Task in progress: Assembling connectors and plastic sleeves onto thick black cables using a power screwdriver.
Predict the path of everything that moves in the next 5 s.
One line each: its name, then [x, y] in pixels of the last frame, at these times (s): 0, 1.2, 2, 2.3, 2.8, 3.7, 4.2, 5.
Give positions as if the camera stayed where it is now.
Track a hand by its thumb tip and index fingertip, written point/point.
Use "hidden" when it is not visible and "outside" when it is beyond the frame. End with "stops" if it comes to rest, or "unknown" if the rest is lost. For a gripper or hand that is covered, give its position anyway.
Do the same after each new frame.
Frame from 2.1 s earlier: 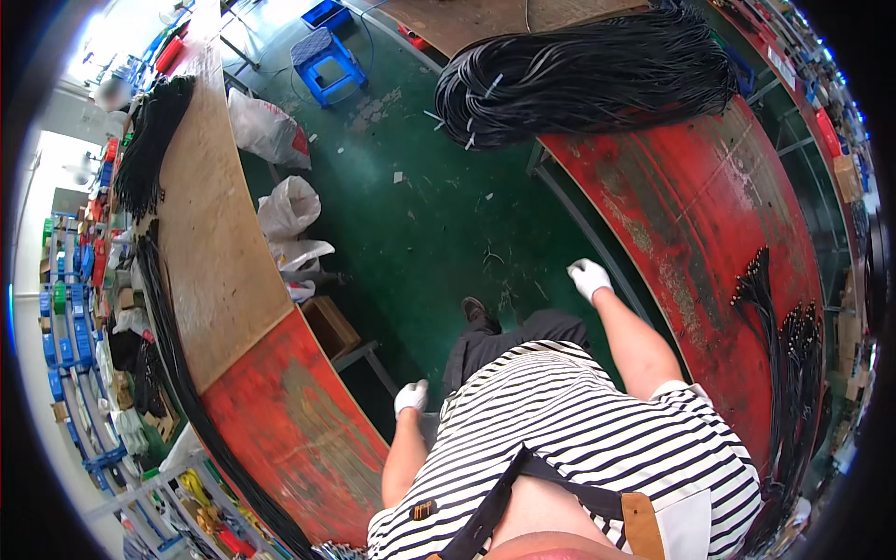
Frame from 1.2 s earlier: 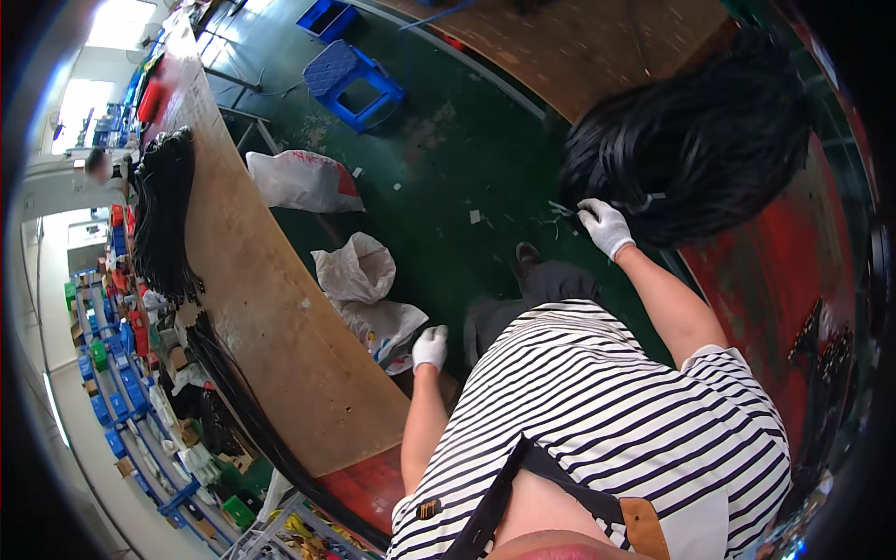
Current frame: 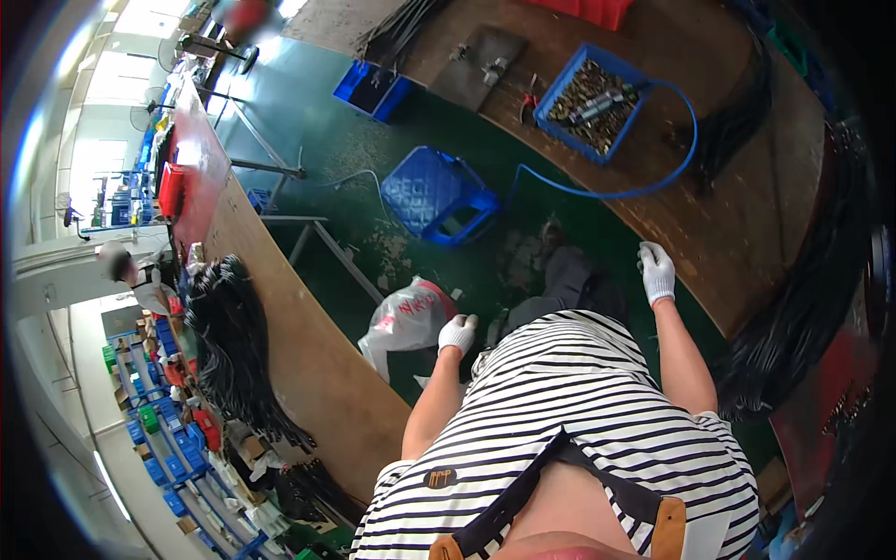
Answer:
red plastic bin of black sleeves: [585, 8] [585, 8] outside stops
left hand: [471, 316]/[466, 320] [396, 25]/[376, 24] [423, 44]/[402, 24] [422, 43]/[402, 25] [422, 43]/[403, 23] [423, 42]/[404, 23] [423, 42]/[404, 23] [426, 33]/[406, 20]
right hand: [643, 253]/[640, 250] [561, 12]/[571, 2] outside/[506, 1] [559, 5]/outside [540, 6]/outside outside outside/[562, 0] outside

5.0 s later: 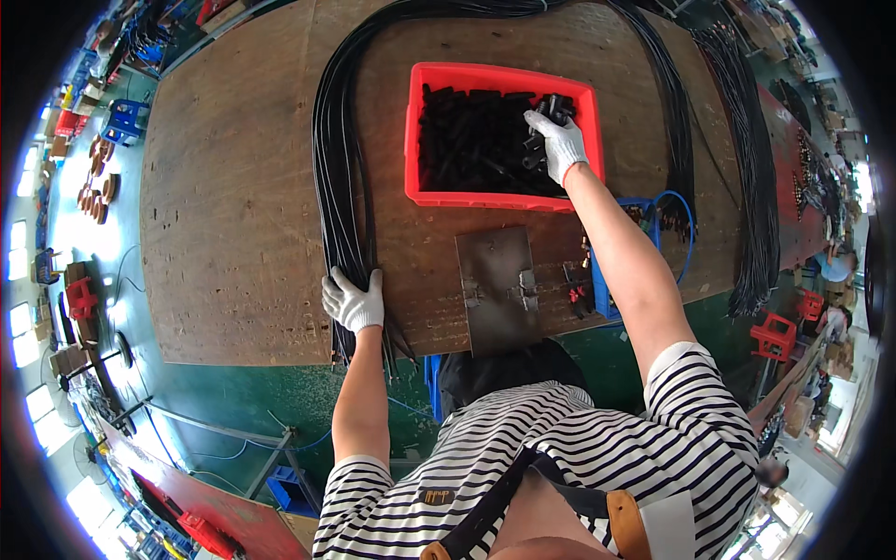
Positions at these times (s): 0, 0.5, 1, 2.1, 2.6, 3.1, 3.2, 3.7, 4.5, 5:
handful of black plastic sleeves: [552, 112] [528, 247] [562, 258] [555, 280] [517, 314] [557, 283] [553, 281] [530, 289] [474, 300] [451, 296]
left hand: [376, 273]/[330, 270] [524, 293]/[512, 275] [530, 294]/[522, 283] [535, 274]/[533, 264] [501, 279]/[500, 270] [540, 266]/[535, 258] [537, 262]/[533, 254] [511, 276]/[519, 270] [440, 298]/[452, 289] [414, 292]/[399, 292]
right hand: [529, 115]/[537, 117] [519, 243]/[520, 237] [561, 258]/[563, 249] [540, 289]/[543, 272] [525, 335]/[521, 312] [563, 273]/[551, 271] [560, 271]/[545, 267] [529, 297]/[522, 283] [465, 314]/[459, 307] [440, 303]/[436, 298]

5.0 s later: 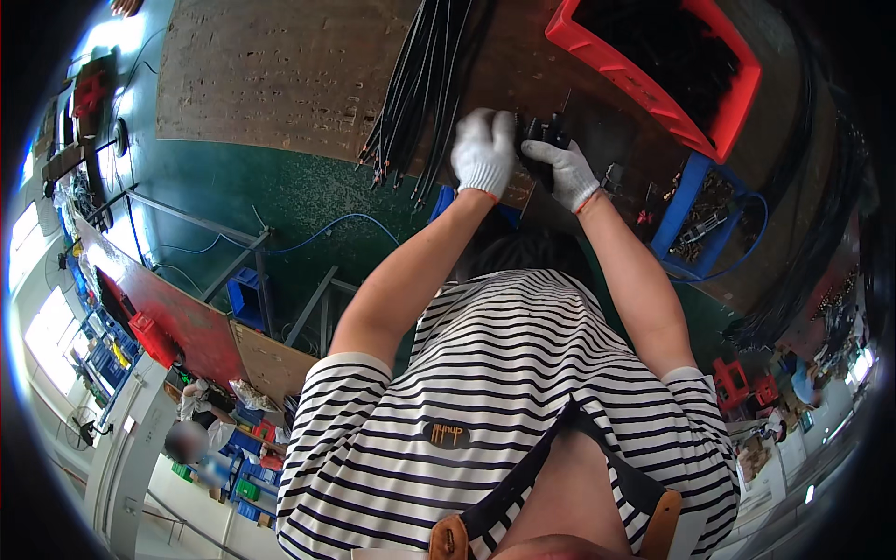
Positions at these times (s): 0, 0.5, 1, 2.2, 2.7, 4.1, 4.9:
handful of black plastic sleeves: [543, 143] [560, 164] [576, 222] [574, 243] [572, 244] [552, 201] [540, 213]
small bunch of black cables: hidden [468, 122] [483, 136] [488, 132] [486, 132] [474, 143] [488, 146]
left hand: [501, 119]/[478, 111] [482, 132]/[470, 128] [501, 131]/[501, 128] [500, 121]/[506, 123] [501, 125]/[503, 125] [490, 137]/[490, 140] [508, 143]/[506, 142]
right hand: [528, 144]/[524, 137] [543, 169]/[538, 156] [565, 237]/[561, 221] [570, 260]/[559, 242] [577, 253]/[560, 239] [533, 223]/[533, 201] [524, 230]/[524, 219]

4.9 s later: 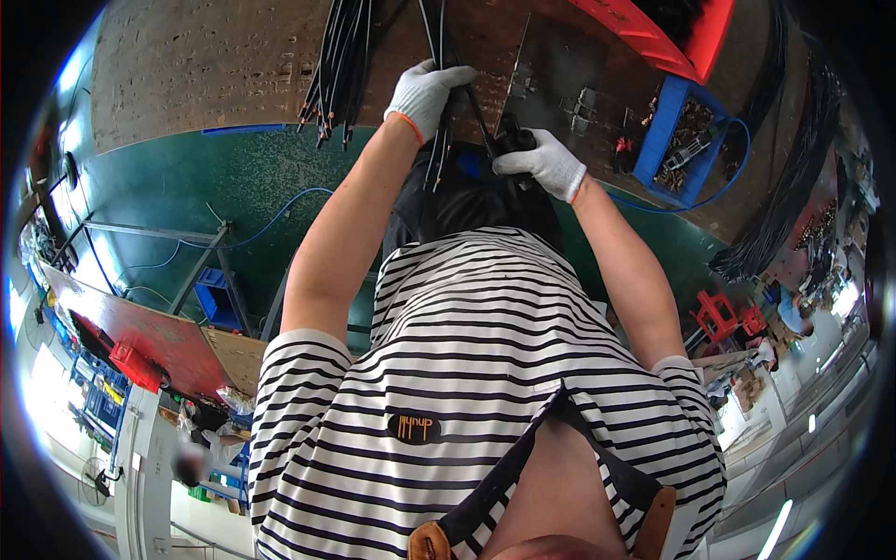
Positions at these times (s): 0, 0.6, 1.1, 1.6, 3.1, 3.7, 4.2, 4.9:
handful of black plastic sleeves: [512, 144] [458, 18] [480, 61] [540, 132] [576, 179] [518, 93] [472, 23] [572, 157]
small bunch of black cables: [445, 78] [410, 75] [434, 80] [452, 83] [453, 71] [467, 86] [417, 73] [456, 57]
left hand: [468, 71]/[465, 72] [416, 63]/[427, 68] [455, 73]/[457, 72] [476, 81]/[472, 80] [477, 61]/[475, 64] [494, 77]/[491, 81] [419, 65]/[425, 64] [467, 43]/[470, 46]
right hand: [497, 164]/[495, 153] [427, 32]/[438, 33] [458, 64]/[463, 62] [515, 149]/[525, 136] [552, 199]/[558, 182] [495, 111]/[496, 103] [441, 37]/[451, 32] [554, 172]/[550, 154]

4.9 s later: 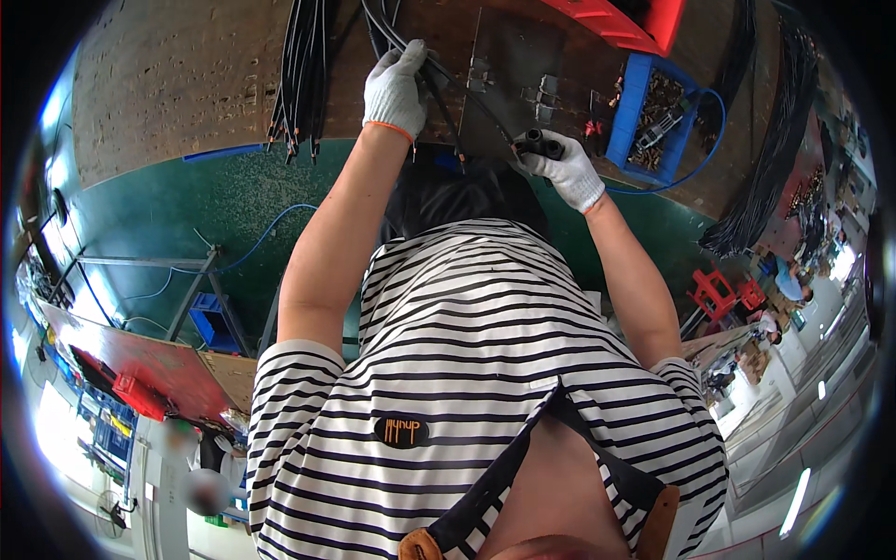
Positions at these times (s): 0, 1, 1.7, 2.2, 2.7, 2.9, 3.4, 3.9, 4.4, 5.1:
handful of black plastic sleeves: [536, 146] [459, 58] [436, 47] [524, 135] [533, 156] [527, 145] [439, 40] [414, 109] [412, 95] [486, 68]
small bunch of black cables: [410, 60] [406, 68] [391, 69] [404, 51] [421, 44] [423, 49] [401, 70] [399, 89] [398, 66] [398, 66]
left hand: [418, 46]/[423, 48] [432, 56]/[436, 66] [396, 59]/[412, 63] [414, 36]/[419, 38] [434, 28]/[438, 29] [457, 36]/[459, 37] [393, 77]/[372, 78] [398, 95]/[392, 93] [359, 56]/[318, 47] [344, 64]/[315, 53]
right hand: [518, 162]/[514, 145] [439, 64]/[440, 70] [410, 63]/[410, 50] [504, 149]/[504, 124] [514, 173]/[513, 146] [504, 160]/[504, 138] [412, 47]/[424, 43] [396, 121]/[411, 116] [401, 104]/[400, 106] [468, 70]/[476, 60]

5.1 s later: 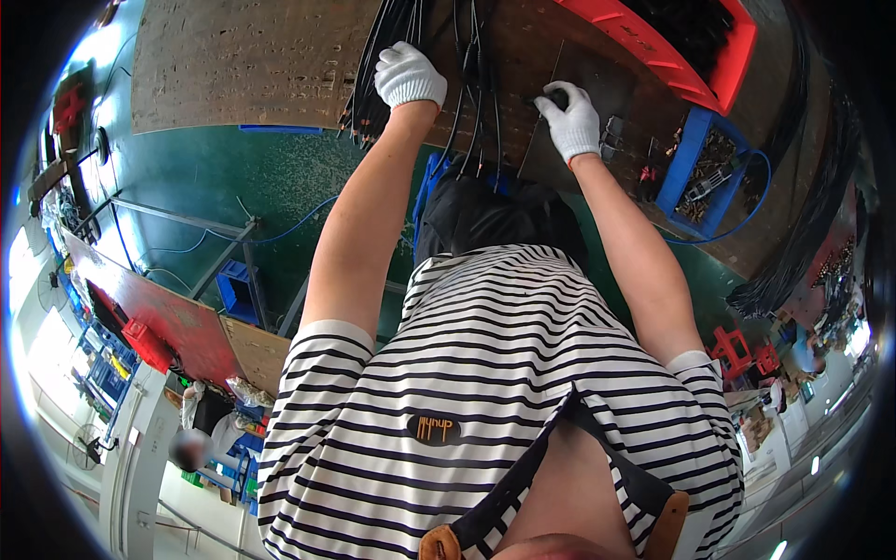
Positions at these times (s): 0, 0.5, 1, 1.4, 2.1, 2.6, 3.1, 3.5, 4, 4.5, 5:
handful of black plastic sleeves: [556, 99] [537, 109] [519, 107] [521, 98] [495, 115] [507, 132] [532, 171] [525, 159] [460, 60] [496, 114] [511, 169]
bunch of black cables: [399, 63] [409, 59] [415, 66] [430, 69] [418, 77] [425, 79] [445, 79] [447, 79] [410, 79] [430, 83] [447, 82]
left hand: [421, 70]/[393, 55] [429, 65]/[398, 50] [430, 69]/[419, 69] [438, 76]/[417, 71] [436, 72]/[427, 76] [442, 74]/[450, 78] [460, 68]/[465, 73] [466, 69]/[466, 71] [424, 64]/[425, 66] [448, 75]/[447, 80] [466, 72]/[464, 70]
right hand: [539, 98]/[547, 90] [529, 117]/[539, 102] [525, 117]/[537, 109] [515, 109]/[524, 92] [499, 122]/[499, 100] [494, 146]/[498, 121] [518, 186]/[518, 162] [508, 173]/[508, 165] [436, 63]/[454, 60] [484, 121]/[491, 107] [503, 184]/[501, 158]

